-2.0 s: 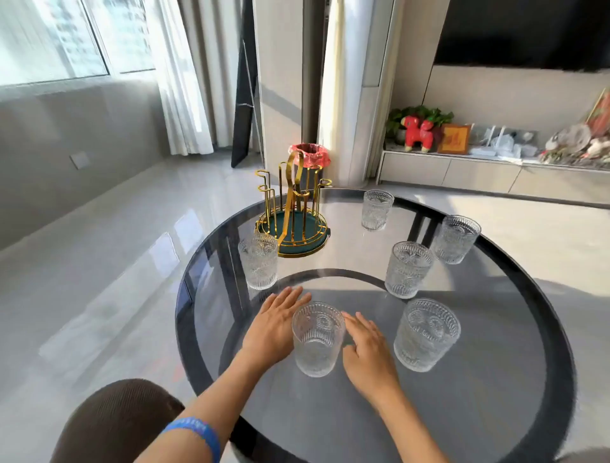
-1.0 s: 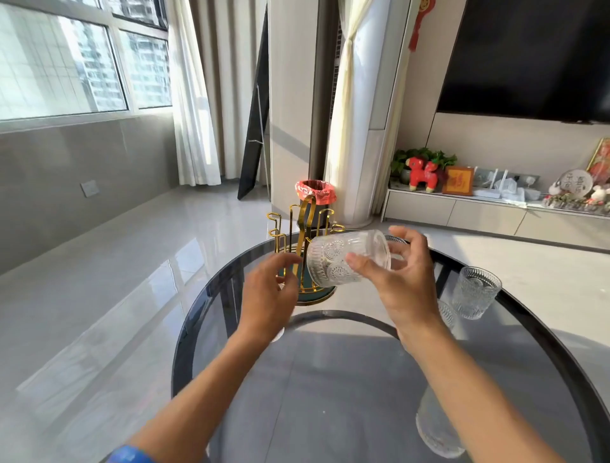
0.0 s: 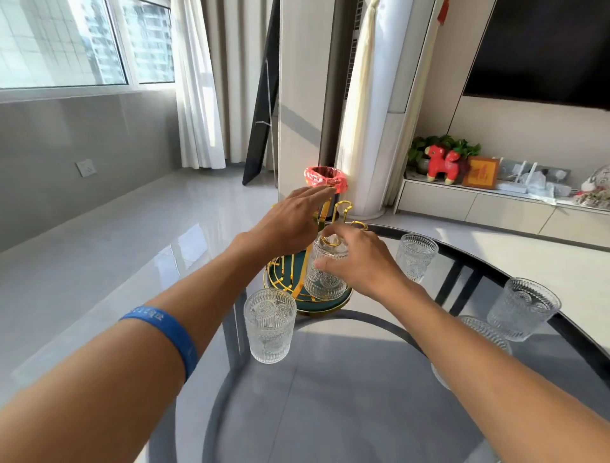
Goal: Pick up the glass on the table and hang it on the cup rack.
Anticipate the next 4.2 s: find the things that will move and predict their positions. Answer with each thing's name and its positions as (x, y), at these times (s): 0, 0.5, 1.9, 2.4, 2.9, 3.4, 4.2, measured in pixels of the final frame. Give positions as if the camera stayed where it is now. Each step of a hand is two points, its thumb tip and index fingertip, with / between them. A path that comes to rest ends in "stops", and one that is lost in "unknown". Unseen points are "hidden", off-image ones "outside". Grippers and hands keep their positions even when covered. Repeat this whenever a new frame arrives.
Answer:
clear ribbed glass tumbler: (270, 326) (270, 326) (369, 218) (363, 247) (371, 253) stops
clear ribbed glass tumbler: (506, 462) (506, 462) (506, 462) (506, 462) (506, 462) outside (270, 238)
left hand: (305, 223)/(332, 190) (293, 344)/(272, 277) (341, 196)/(335, 187) (340, 194)/(337, 192) (414, 321)/(402, 276) (420, 407)/(409, 391) (267, 226)/(250, 212)
right hand: (314, 260)/(321, 234) (333, 308)/(333, 300) (355, 222)/(361, 190) (352, 253)/(354, 221) (441, 330)/(437, 296) outside/(477, 435) (315, 244)/(318, 231)

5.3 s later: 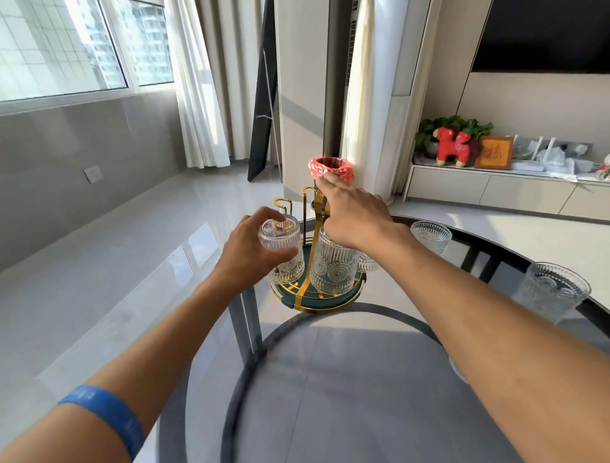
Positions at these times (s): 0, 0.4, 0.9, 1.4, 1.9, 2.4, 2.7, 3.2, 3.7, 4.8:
clear ribbed glass tumbler: (457, 369) (457, 369) (457, 369) (487, 363) (368, 268) (254, 159) (269, 183) (281, 205) (278, 208) (270, 205)
left hand: (299, 248)/(286, 220) (305, 264)/(292, 215) (422, 361)/(405, 275) (440, 382)/(413, 347) (363, 254)/(337, 247) (271, 157)/(238, 133) (282, 182)/(257, 151) (293, 214)/(280, 201) (287, 204)/(266, 191) (462, 372)/(439, 327)
right hand: (338, 219)/(317, 176) (378, 263)/(354, 217) (468, 354)/(517, 282) (456, 358)/(485, 321) (377, 302)/(398, 252) (324, 184)/(327, 158) (318, 185)/(311, 185) (327, 188)/(309, 181) (321, 187)/(315, 169) (537, 343)/(580, 328)

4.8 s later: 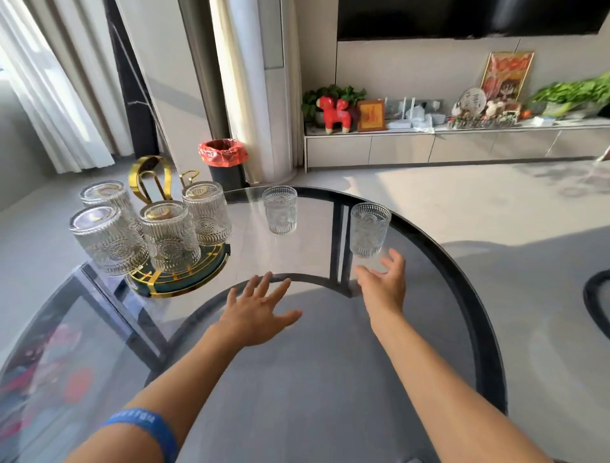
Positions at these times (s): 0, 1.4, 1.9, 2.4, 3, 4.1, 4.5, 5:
clear ribbed glass tumbler: (369, 229) (217, 128) (190, 148) (198, 183) stops
clear ribbed glass tumbler: (280, 209) (280, 209) (280, 209) (280, 209) (280, 209) (278, 216) (230, 220) outside
left hand: (298, 309)/(287, 277) (113, 186)/(117, 169) (130, 170)/(146, 157) (119, 161)/(147, 164) (196, 231)/(200, 209) (267, 295)/(268, 266) (227, 275)/(244, 281) outside
right hand: (354, 269)/(384, 249) (190, 110)/(232, 102) (155, 139)/(170, 118) (178, 186)/(186, 171) (250, 187)/(239, 198) (262, 228)/(282, 208) (210, 237)/(231, 206) (85, 203)/(90, 163)

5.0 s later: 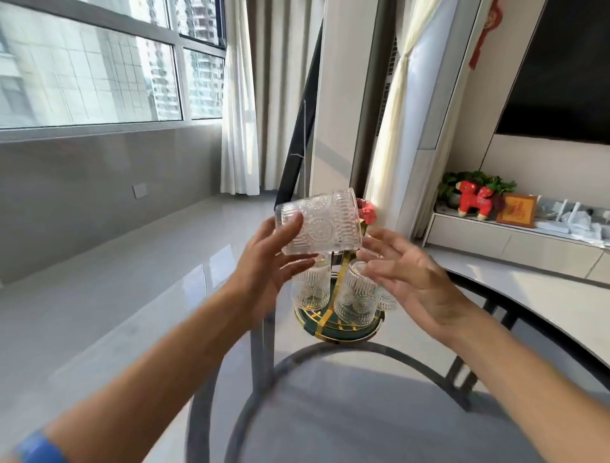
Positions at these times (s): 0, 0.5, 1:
clear ribbed glass tumbler: (319, 223) (334, 204) (334, 245)
left hand: (304, 219)/(302, 213) (344, 207)/(331, 176) (343, 234)/(347, 222)
right hand: (366, 263)/(362, 229) (356, 238)/(353, 217) (358, 244)/(354, 219)

